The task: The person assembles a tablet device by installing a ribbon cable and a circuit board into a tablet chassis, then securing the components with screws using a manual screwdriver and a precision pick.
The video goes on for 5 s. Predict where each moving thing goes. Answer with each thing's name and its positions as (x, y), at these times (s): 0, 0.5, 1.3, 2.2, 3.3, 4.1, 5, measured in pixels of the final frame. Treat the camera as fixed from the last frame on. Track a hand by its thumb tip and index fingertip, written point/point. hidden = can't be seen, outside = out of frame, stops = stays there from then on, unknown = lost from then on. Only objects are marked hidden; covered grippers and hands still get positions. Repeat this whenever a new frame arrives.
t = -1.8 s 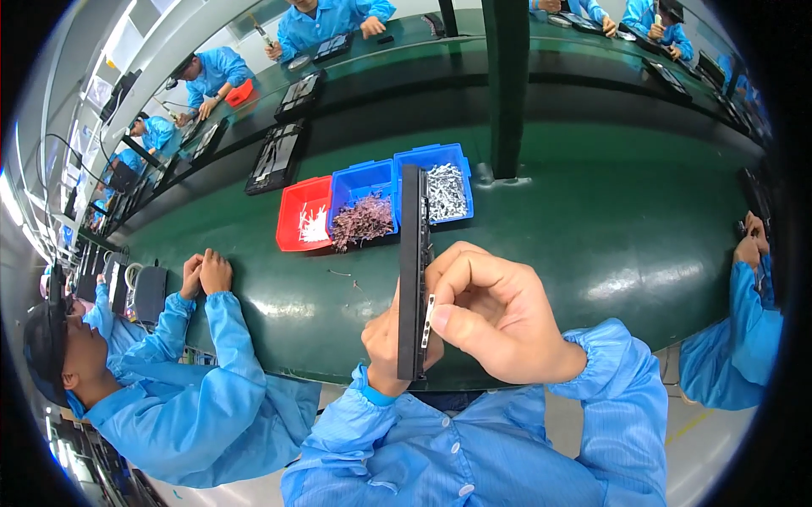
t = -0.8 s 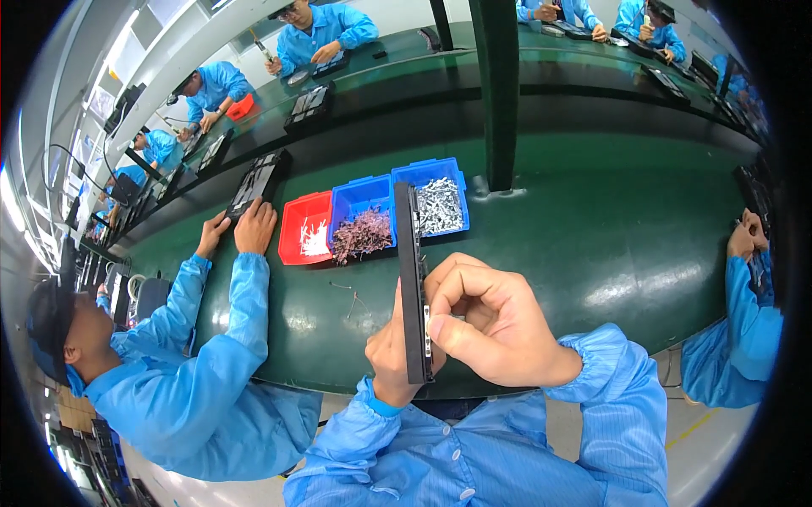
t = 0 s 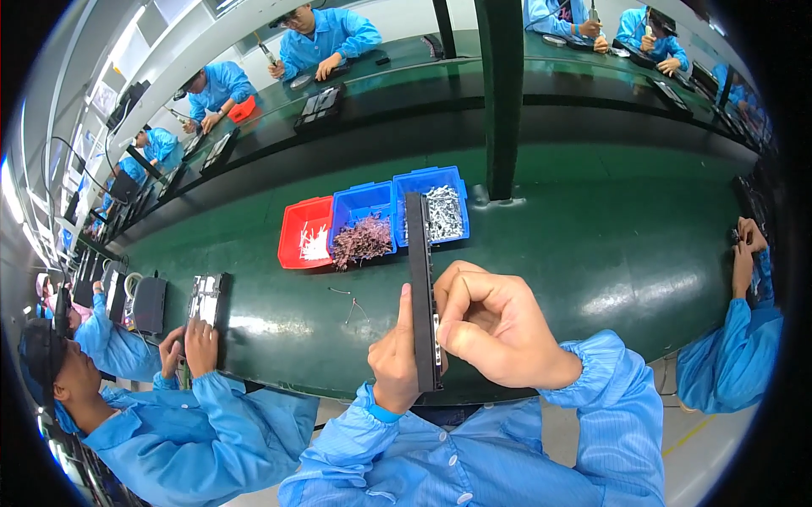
black tablet chassis: (422, 292) (421, 291) (423, 288) (421, 290) (427, 291) (424, 292) (468, 352)
left hand: (433, 332)/(408, 294) (433, 331)/(406, 291) (438, 333)/(406, 292) (439, 329)/(404, 287) (435, 327)/(407, 290) (435, 332)/(404, 294) (448, 336)/(450, 320)
right hand: (439, 335)/(446, 337) (442, 322)/(445, 319) (439, 344)/(442, 299) (437, 357)/(437, 301) (443, 327)/(443, 287) (437, 343)/(435, 285) (503, 338)/(484, 332)

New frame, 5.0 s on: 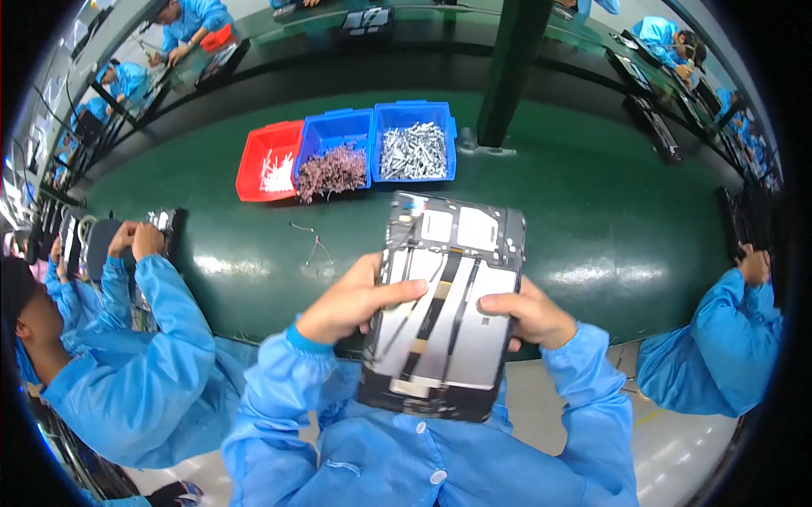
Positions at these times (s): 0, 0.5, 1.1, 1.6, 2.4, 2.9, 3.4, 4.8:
black tablet chassis: (444, 307) (429, 326) (425, 325) (530, 280) (531, 233) (535, 230) (560, 232) (495, 87)
black tablet chassis: (653, 127) (653, 127) (653, 127) (653, 127) (653, 127) (653, 127) (653, 127) (597, 95)
thin short antenna cable: (312, 250) (312, 250) (312, 250) (312, 250) (307, 251) hidden hidden (477, 243)
left hand: (425, 287)/(424, 268) (407, 271)/(411, 255) (402, 269)/(419, 254) (302, 251)/(302, 239) (291, 244)/(289, 244) (450, 279)/(452, 273) (525, 260)/(521, 254) (460, 236)/(463, 235)
right hand: (485, 295)/(461, 285) (432, 360)/(416, 348) (425, 358)/(406, 345) (576, 286)/(582, 260) (546, 307)/(574, 269) (546, 305)/(570, 269) (568, 309)/(585, 279) (606, 112)/(606, 124)

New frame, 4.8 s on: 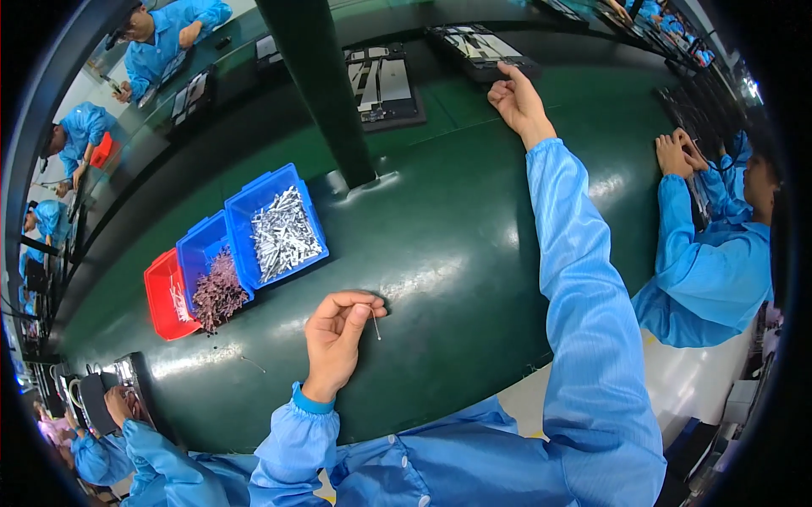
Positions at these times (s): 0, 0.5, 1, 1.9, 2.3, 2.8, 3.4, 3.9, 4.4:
black tablet chassis: (480, 51) (488, 164) (416, 377) (387, 383) stops
thin short antenna cable: (376, 324) (364, 319) (389, 381) (324, 400) (318, 404) (318, 397) (321, 405) (320, 399) (315, 373)
left hand: (364, 306)/(369, 300) (355, 307)/(363, 301) (387, 373)/(391, 365) (326, 391)/(324, 384) (323, 395)/(321, 391) (327, 393)/(320, 382) (326, 395)/(318, 391) (321, 397)/(315, 390) (316, 370)/(318, 367)
right hand: (499, 63)/(505, 76) (523, 186)/(503, 212) (472, 446)/(458, 460) (370, 326)/(384, 281) (337, 403)/(331, 395) (339, 400)/(338, 394) (341, 403)/(340, 397) (343, 396)/(336, 392) (340, 373)/(337, 369)

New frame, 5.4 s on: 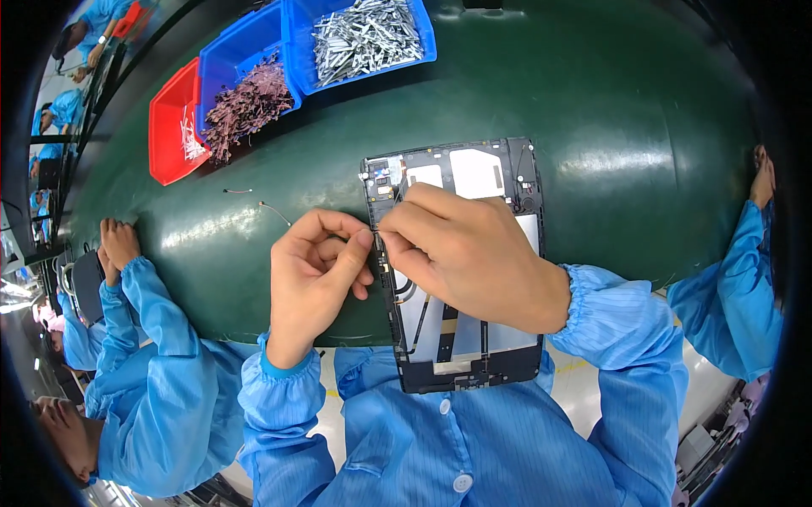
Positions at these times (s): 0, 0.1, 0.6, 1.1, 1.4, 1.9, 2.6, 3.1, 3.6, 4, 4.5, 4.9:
silver button strip: hidden hidden hidden hidden hidden hidden hidden hidden hidden (378, 160) (362, 165) (377, 195)
silver button strip: hidden hidden hidden hidden hidden hidden hidden hidden hidden (389, 142) (409, 124) (433, 111)
thin short antenna cable: (376, 231) (376, 231) (377, 231) (387, 228) (393, 226) hidden hidden hidden hidden hidden hidden hidden
left hand: (367, 235)/(362, 234) (368, 234)/(362, 233) (368, 229)/(361, 234) (371, 232)/(366, 235) (382, 232)/(371, 220) (374, 221)/(364, 226) (371, 216)/(361, 223) (367, 216)/(358, 223) (366, 214)/(360, 221) (368, 186)/(370, 176) (353, 187)/(356, 189) (377, 206)/(379, 204)
right hand: (402, 246)/(402, 235) (401, 245)/(403, 236) (404, 247)/(404, 237) (414, 240)/(417, 231) (418, 231)/(428, 225) (349, 61)/(340, 54) (358, 35)/(357, 22) (389, 16)/(392, 15) (410, 27)/(415, 28) (409, 125)/(415, 128) (428, 114)/(434, 118) (403, 190)/(395, 170)

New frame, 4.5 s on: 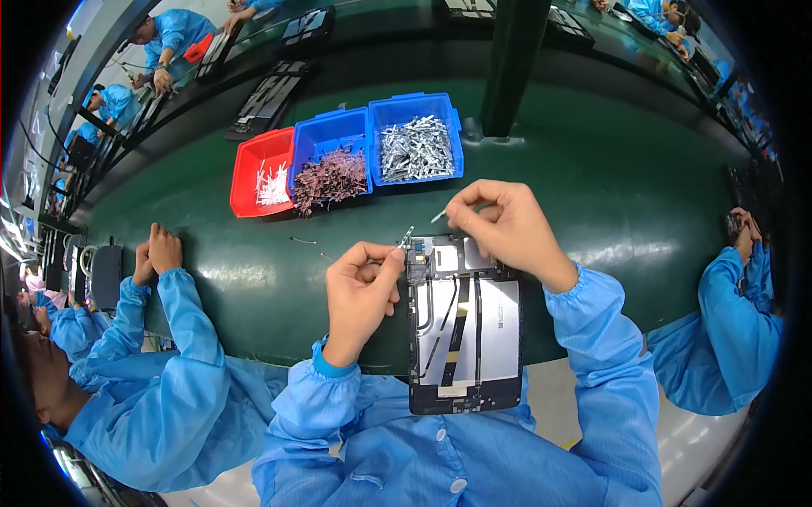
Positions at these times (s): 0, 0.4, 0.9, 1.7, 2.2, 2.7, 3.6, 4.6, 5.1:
black tablet chassis: (466, 323) (466, 323) (466, 323) (466, 323) (466, 323) (457, 334) (369, 244) (384, 248) (393, 251)
silver button strip: (406, 238) (416, 258) (414, 271) (457, 218) (507, 237) (508, 297) (455, 327) (442, 333) (449, 332)
silver button strip: (440, 215) (455, 209) (472, 202) stops
left hand: (399, 251)/(398, 254) (413, 266)/(412, 267) (407, 273)/(409, 271) (248, 181)/(259, 184) (401, 325)/(389, 291) (433, 316)/(438, 309) (407, 291)/(399, 294) (416, 302)/(410, 303) (426, 305)/(416, 299)
right hand: (453, 211)/(455, 213) (434, 254)/(431, 242) (431, 271)/(430, 266) (465, 211)/(461, 214) (513, 231)/(510, 237) (516, 297)/(515, 295) (469, 318)/(470, 313) (449, 332)/(459, 330) (453, 325)/(468, 327)

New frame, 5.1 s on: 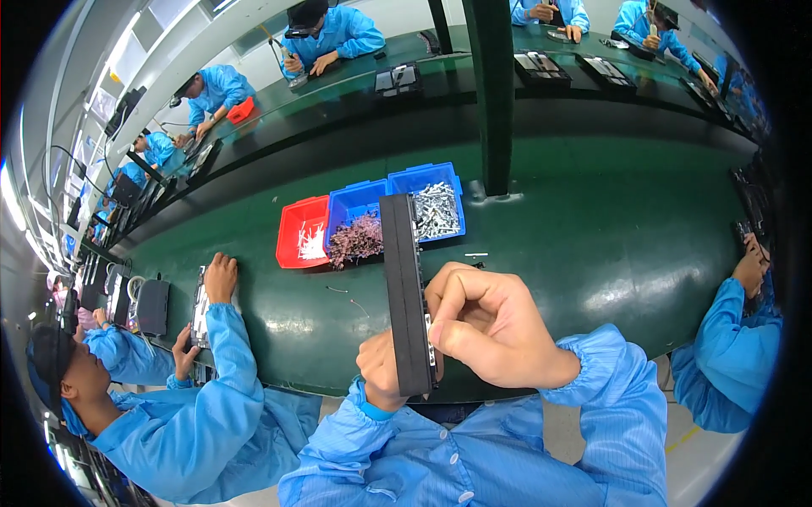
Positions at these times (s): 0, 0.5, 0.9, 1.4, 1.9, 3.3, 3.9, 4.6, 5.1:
black tablet chassis: (407, 295) (407, 295) (403, 291) (415, 290) (415, 291) (414, 289) (404, 291) (609, 266) (590, 156)
left hand: (432, 338)/(423, 331) (430, 337)/(424, 322) (430, 337)/(422, 324) (429, 337)/(422, 315) (433, 336)/(413, 299) (435, 337)/(419, 309) (428, 336)/(419, 328) (458, 325)/(451, 301) (471, 269)/(467, 253)
right hand: (432, 334)/(445, 337) (434, 322)/(436, 320) (432, 322)/(427, 289) (437, 343)/(437, 296) (435, 334)/(436, 288) (437, 339)/(432, 285) (432, 344)/(428, 270) (651, 319)/(635, 308) (621, 174)/(616, 178)

